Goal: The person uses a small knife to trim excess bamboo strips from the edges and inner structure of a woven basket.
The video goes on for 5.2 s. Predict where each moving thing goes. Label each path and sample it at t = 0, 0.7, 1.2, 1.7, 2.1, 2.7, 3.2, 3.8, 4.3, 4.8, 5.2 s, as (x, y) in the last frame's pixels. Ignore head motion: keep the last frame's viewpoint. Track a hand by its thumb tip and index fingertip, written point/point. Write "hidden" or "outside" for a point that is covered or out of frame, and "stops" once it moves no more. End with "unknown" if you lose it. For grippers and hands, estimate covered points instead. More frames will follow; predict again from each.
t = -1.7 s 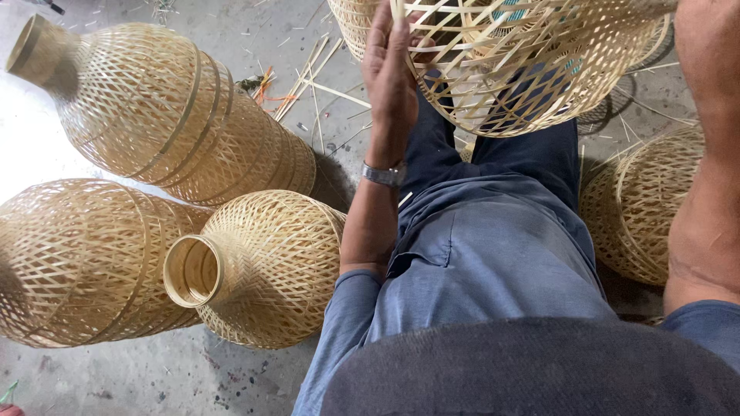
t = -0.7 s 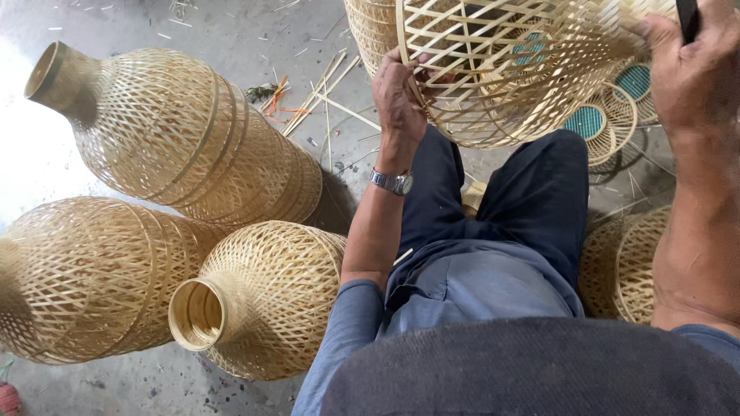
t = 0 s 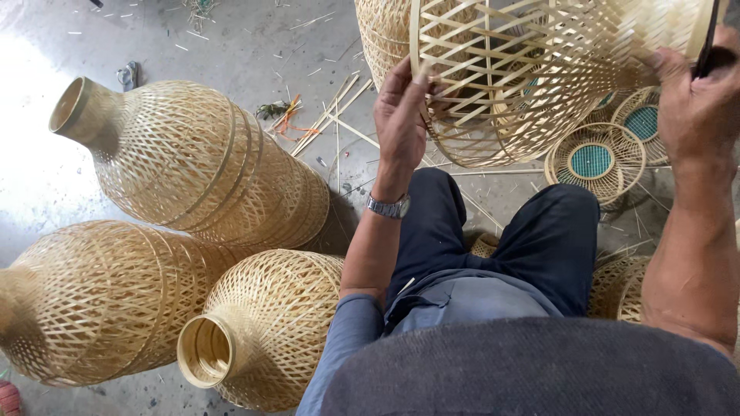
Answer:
open-weave bamboo basket: (543, 64) (552, 59) (561, 59) (548, 55) (543, 49) (546, 51) (534, 56) (509, 49) (522, 52) (512, 61) (495, 53)
small wooden-handled knife: (703, 64) (677, 89) (693, 81) (670, 86) (688, 60) (691, 81) (719, 84) (501, 112) (483, 113) (513, 111) (664, 124)
left hand: (419, 79)/(419, 53) (417, 78)/(408, 54) (448, 92)/(411, 48) (404, 74)/(412, 62) (399, 83)/(422, 79) (414, 81)/(413, 58) (421, 92)/(429, 69) (415, 94)/(420, 72) (423, 98)/(428, 75) (415, 92)/(421, 72) (387, 92)/(392, 72)
right hand: (663, 73)/(675, 59) (631, 90)/(659, 96) (651, 87)/(664, 85) (632, 98)/(652, 103) (645, 76)/(663, 86) (649, 86)/(675, 100) (675, 87)/(718, 44) (487, 135)/(506, 74) (473, 145)/(469, 85) (495, 125)/(471, 95) (677, 56)/(718, 19)

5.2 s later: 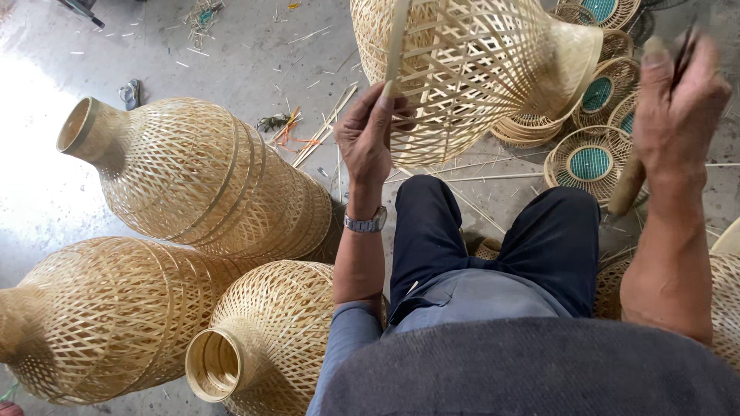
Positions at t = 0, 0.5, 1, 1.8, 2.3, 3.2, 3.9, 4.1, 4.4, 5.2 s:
open-weave bamboo basket: (486, 64) (493, 67) (510, 70) (513, 70) (517, 62) (524, 59) (516, 67) (517, 66) (518, 64) (525, 78)
small wooden-handled knife: (653, 127) (630, 124) (649, 122) (647, 130) (635, 129) (636, 119) (619, 131) (620, 133) (617, 139) (623, 151)
left hand: (383, 103)/(387, 83) (373, 110)/(378, 93) (394, 99)/(392, 82) (389, 107)/(394, 91) (398, 97)/(395, 84) (403, 113)/(403, 97) (414, 77)/(403, 62) (416, 84)/(401, 66) (417, 102)/(405, 83) (414, 66)/(414, 54)
right hand: (662, 62)/(699, 26) (598, 90)/(602, 87) (616, 87)/(626, 85) (617, 100)/(624, 97) (604, 119)/(609, 118) (613, 97)/(614, 113) (586, 116)/(595, 138) (586, 120)/(590, 132) (593, 112)/(588, 115) (587, 122)/(589, 126)

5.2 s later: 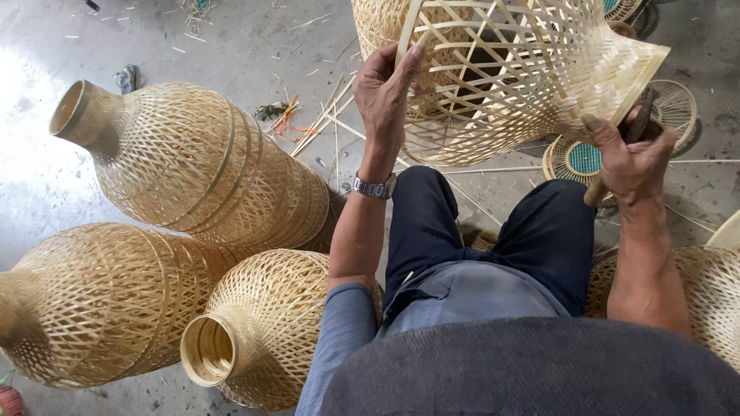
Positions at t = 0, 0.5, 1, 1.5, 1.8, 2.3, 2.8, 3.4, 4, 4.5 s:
open-weave bamboo basket: (526, 69) (538, 84) (554, 83) (581, 89) (581, 76) (543, 63) (540, 68) (565, 75) (578, 76) (587, 80)
small wooden-handled knife: (624, 144) (666, 149) (668, 165) (704, 174) (706, 193) (515, 156) (530, 154) (517, 152) (540, 152) (542, 151)
left hand: (413, 57)/(412, 45) (406, 68)/(426, 63) (431, 81)/(433, 77) (437, 109)/(461, 89) (452, 124)/(475, 104) (457, 122)/(472, 96) (454, 124)/(468, 99) (458, 124)/(475, 100) (471, 110)/(479, 92) (484, 103)/(495, 89)
right hand: (589, 115)/(591, 119) (629, 119)/(633, 111) (628, 139)/(636, 143) (667, 153)/(676, 153) (694, 161)/(697, 125) (496, 173)/(524, 114) (500, 158)/(500, 119) (510, 164)/(507, 124) (504, 156)/(502, 124) (524, 149)/(527, 114)

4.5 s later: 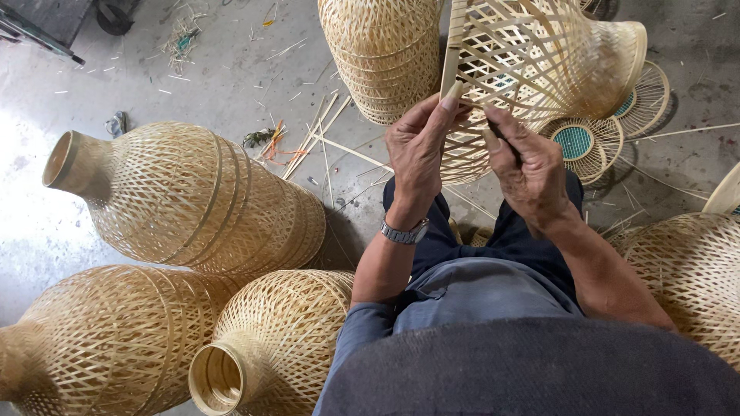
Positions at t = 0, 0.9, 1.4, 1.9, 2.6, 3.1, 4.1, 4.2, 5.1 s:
open-weave bamboo basket: (538, 69) (528, 60) (511, 63) (504, 55) (501, 58) (490, 55) (467, 52) stops
small wooden-handled knife: (506, 142) (489, 129) (522, 158) (507, 135) (510, 159) (561, 155) (499, 124) (491, 115) (496, 121)
left hand: (445, 103)/(455, 88) (448, 99)/(455, 84) (422, 93)/(429, 78) (412, 84)/(417, 75) (403, 88)/(409, 79) (383, 85)/(388, 74) (344, 77)/(353, 70) (347, 80)/(356, 72) (349, 86)/(357, 78)
right hand: (490, 143)/(486, 109) (478, 136)/(484, 93) (506, 127)/(504, 90) (489, 135)/(489, 97) (483, 131)/(469, 104) (546, 127)/(548, 87) (477, 142)/(503, 72) (480, 129)/(505, 60) (479, 114)/(484, 79)

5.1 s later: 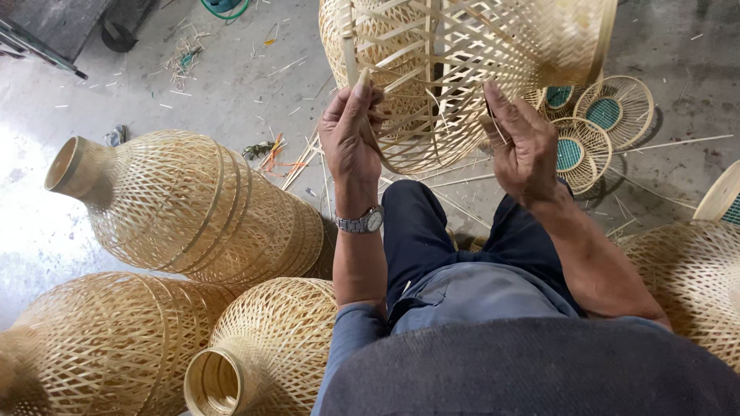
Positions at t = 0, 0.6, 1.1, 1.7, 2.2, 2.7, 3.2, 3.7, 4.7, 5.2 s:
open-weave bamboo basket: (472, 64) (474, 67) (466, 83) (468, 89) (474, 97) (463, 86) (486, 127) (491, 162) (474, 169) (474, 172)
small wooden-handled knife: (497, 125) (479, 121) (572, 124) (576, 129) (569, 130) (702, 55) (549, 154) (480, 132) (582, 122) (559, 100)
left hand: (358, 91)/(365, 84) (351, 71)/(359, 67) (360, 15)/(369, 8) (376, 16)/(379, 22) (398, 23)/(403, 19) (362, 18)/(369, 11) (418, 55)/(428, 43) (457, 84)/(464, 79) (442, 112)/(469, 106) (429, 127)/(456, 103)
right hand: (480, 119)/(486, 84) (480, 139)/(467, 99) (491, 155)/(460, 96) (478, 158)/(438, 131) (466, 141)/(440, 116) (681, 63)/(712, 38) (505, 151)/(502, 120) (456, 141)/(460, 136) (508, 112)/(529, 76) (512, 110)/(526, 103)

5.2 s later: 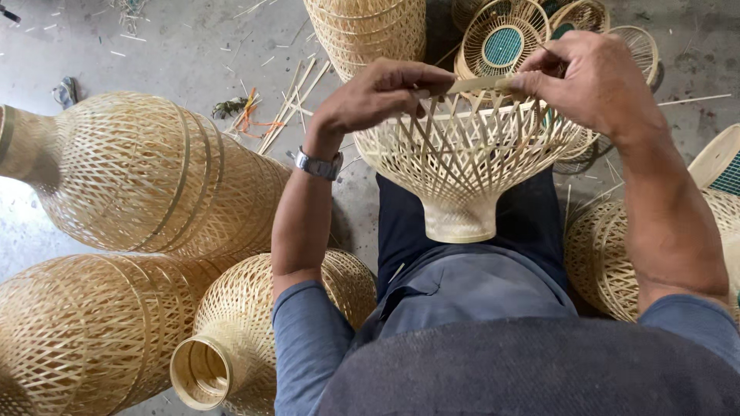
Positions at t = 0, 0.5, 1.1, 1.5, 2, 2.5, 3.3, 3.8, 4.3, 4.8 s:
open-weave bamboo basket: (468, 153) (484, 151) (478, 151) (479, 151) (473, 155) stops
small wooden-handled knife: (567, 69) (584, 27) (580, 58) (525, 110) (519, 107) (522, 110) (518, 122) (514, 124) (511, 127) (511, 132)
left hand: (418, 102)/(450, 73) (434, 48)/(457, 40) (435, 81)/(454, 41) (435, 85)/(449, 47) (432, 89)/(449, 46) (436, 89)/(452, 48) (438, 69)/(456, 47) (433, 57)/(454, 50) stops
right hand: (513, 81)/(529, 72) (539, 51)/(556, 48) (521, 54)/(550, 19) (449, 102)/(459, 70) (460, 102)/(453, 79) (462, 108)/(457, 87) (459, 117)/(452, 84) (461, 113)/(455, 90) (465, 110)/(450, 85) (462, 121)/(448, 83)

